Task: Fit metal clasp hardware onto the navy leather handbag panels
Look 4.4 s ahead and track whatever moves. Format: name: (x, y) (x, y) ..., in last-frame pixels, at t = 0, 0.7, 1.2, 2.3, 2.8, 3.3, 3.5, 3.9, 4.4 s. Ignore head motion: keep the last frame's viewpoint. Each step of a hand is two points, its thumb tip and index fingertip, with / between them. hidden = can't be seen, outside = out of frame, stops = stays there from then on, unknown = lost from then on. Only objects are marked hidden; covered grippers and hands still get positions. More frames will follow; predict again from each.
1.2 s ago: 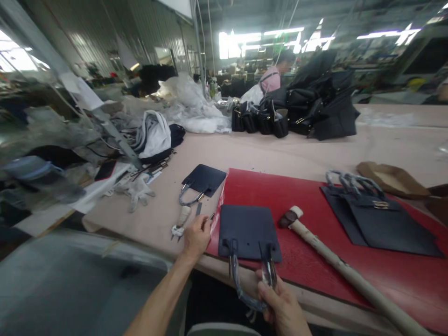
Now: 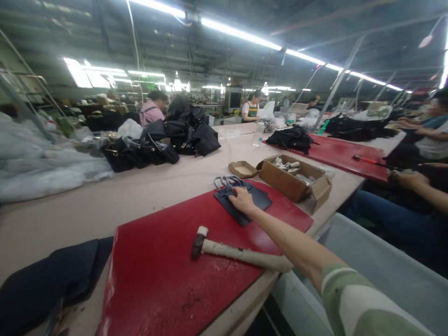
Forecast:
navy handbag panel with metal clasp: (253, 198) (245, 200) (147, 312) (146, 313) (156, 298) (161, 310) (158, 316) (153, 321) outside
right hand: (231, 197)/(232, 192) (225, 190)/(223, 190) (195, 320)/(192, 331) outside outside outside outside outside outside

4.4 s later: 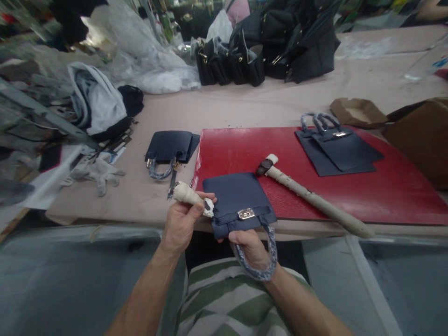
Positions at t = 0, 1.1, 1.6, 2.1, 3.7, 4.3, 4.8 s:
navy handbag panel with metal clasp: (238, 203) (239, 204) (240, 203) (242, 208) hidden (237, 181) (237, 181)
hammer with tape-wrapped handle: (311, 197) (311, 197) (311, 197) (311, 197) (311, 197) (311, 197) (295, 186)
white tape-wrapped punch: (191, 197) (194, 208) (193, 206) (197, 206) (209, 177) (214, 184) (217, 184)
left hand: (204, 202)/(206, 196) (205, 214)/(208, 208) (203, 213)/(208, 208) (210, 212)/(213, 209) (217, 185)/(219, 182) (220, 191)/(221, 186) (221, 191)/(223, 190)

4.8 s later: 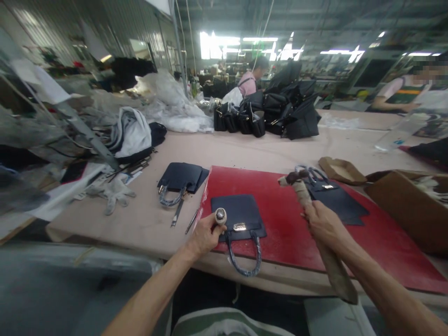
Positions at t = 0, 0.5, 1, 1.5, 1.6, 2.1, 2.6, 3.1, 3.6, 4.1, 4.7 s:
navy handbag panel with metal clasp: (239, 217) (239, 217) (239, 217) (239, 216) (239, 215) (243, 226) (244, 235) (242, 238) (241, 240) (234, 240) (229, 237)
hammer with tape-wrapped handle: (287, 228) (262, 207) (294, 221) (320, 250) stops
white tape-wrapped punch: (221, 217) (221, 218) (221, 218) (218, 222) (219, 228) (223, 215) (223, 224) (230, 226) (230, 226) (225, 228) (224, 228)
left hand: (222, 225)/(224, 224) (223, 226)/(224, 226) (224, 226)/(224, 225) (224, 228)/(223, 225) (224, 229)/(222, 222) (233, 220)/(233, 220) (233, 228)/(231, 231) (240, 233)/(239, 234) (240, 230)/(238, 231) (234, 235)/(235, 234) (233, 234)/(233, 232)

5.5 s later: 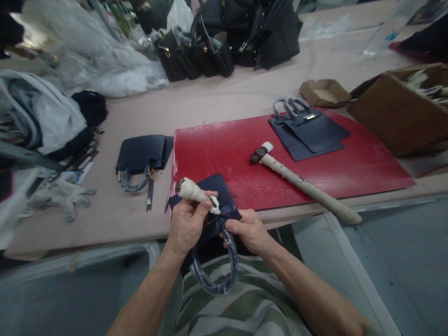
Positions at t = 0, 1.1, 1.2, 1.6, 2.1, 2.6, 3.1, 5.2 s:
navy handbag panel with metal clasp: (209, 203) (203, 196) (201, 190) (195, 189) stops
hammer with tape-wrapped handle: (302, 184) (302, 184) (302, 184) (302, 184) (302, 184) (300, 181) (287, 166) (291, 184)
white tape-wrapped punch: (197, 194) (203, 175) (202, 168) (209, 176) (214, 183) (218, 183) (218, 182) (105, 201)
left hand: (211, 200)/(212, 195) (215, 182)/(214, 179) (214, 177)/(214, 175) (217, 183)/(217, 181) (220, 190)/(219, 190) (220, 190)/(219, 191) (220, 190)/(220, 191) (116, 202)/(116, 213)
right hand: (226, 223)/(224, 230) (221, 204)/(221, 208) (217, 198)/(218, 201) (216, 211)/(221, 210) (261, 194)/(258, 190) (288, 168)/(288, 175) (277, 171)/(286, 177) (219, 228)/(221, 227)

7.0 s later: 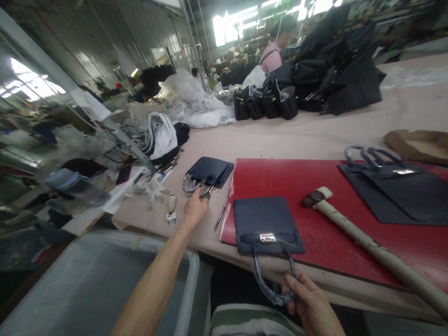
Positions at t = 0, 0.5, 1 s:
flat metal chisel punch: (206, 195) (211, 204) (234, 212)
left hand: (205, 200)/(202, 191) (207, 213)/(202, 215) (220, 214)/(214, 214)
right hand: (286, 273)/(284, 281) (285, 274)/(286, 284) (293, 281)/(292, 289)

